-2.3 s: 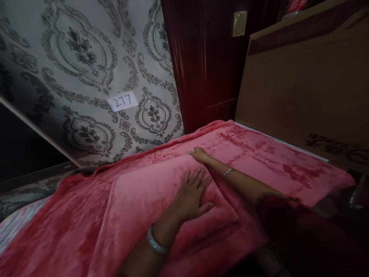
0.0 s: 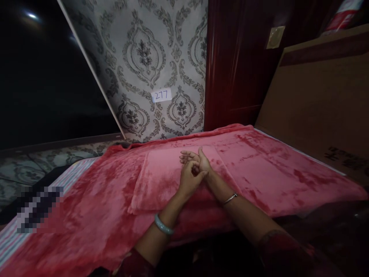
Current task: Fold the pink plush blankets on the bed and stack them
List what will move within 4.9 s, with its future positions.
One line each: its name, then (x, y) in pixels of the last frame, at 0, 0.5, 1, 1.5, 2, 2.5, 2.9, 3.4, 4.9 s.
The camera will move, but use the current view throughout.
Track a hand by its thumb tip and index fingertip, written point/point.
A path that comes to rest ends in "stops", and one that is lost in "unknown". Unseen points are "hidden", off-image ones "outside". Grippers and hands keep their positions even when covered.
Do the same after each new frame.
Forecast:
left hand: (205, 173)/(200, 170) (177, 158)/(171, 150) (172, 162)/(166, 156) (154, 180)/(154, 170) (178, 203)/(186, 194) (183, 212)/(190, 196) (178, 200)/(184, 189) (195, 220)/(199, 196) (172, 214)/(171, 196)
right hand: (199, 145)/(183, 154) (194, 162)/(195, 154) (197, 167)/(197, 158) (217, 182)/(212, 172) (210, 196)/(197, 188) (203, 208)/(193, 196) (195, 190)/(185, 184) (178, 168)/(172, 160) (155, 165)/(151, 158)

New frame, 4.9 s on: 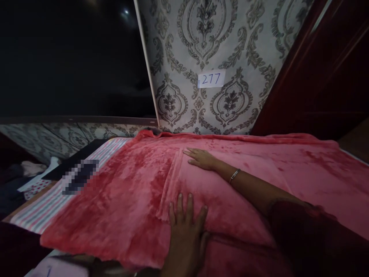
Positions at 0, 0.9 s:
left hand: (203, 229)/(205, 208) (246, 245)/(249, 217)
right hand: (187, 162)/(183, 151) (232, 189)/(220, 174)

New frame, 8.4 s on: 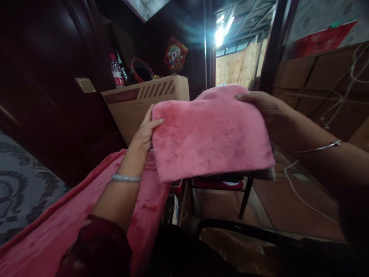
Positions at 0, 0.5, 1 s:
small folded pink plush blanket: (210, 135) (236, 148) (236, 149)
left hand: (164, 120)/(156, 102) (199, 131)/(199, 121) (197, 128)/(196, 125)

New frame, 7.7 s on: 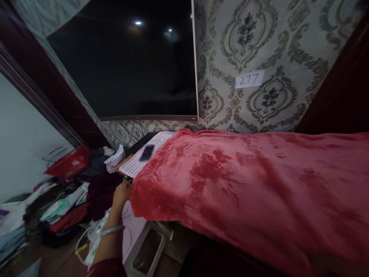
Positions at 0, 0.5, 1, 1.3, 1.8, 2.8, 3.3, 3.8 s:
large coral-pink plush blanket: (271, 189) (247, 173) (247, 173) (243, 165) (242, 161) (242, 156) (242, 159) (243, 160)
left hand: (131, 183)/(131, 186) (175, 166)/(173, 158) (177, 147)/(173, 144) (176, 138)/(172, 137) (182, 130)/(182, 129) (182, 129)/(181, 128) (175, 130)/(175, 131) (180, 131)/(179, 132)

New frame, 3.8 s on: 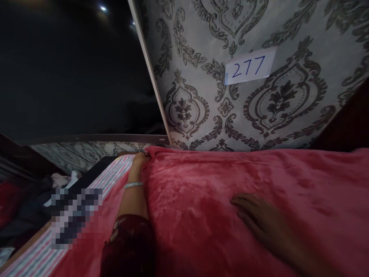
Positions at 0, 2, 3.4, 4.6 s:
large coral-pink plush blanket: (254, 212) (272, 224) (332, 256) (277, 199)
left hand: (150, 157)/(149, 157) (237, 199)/(232, 193) unknown
right hand: (241, 210)/(231, 203) outside unknown

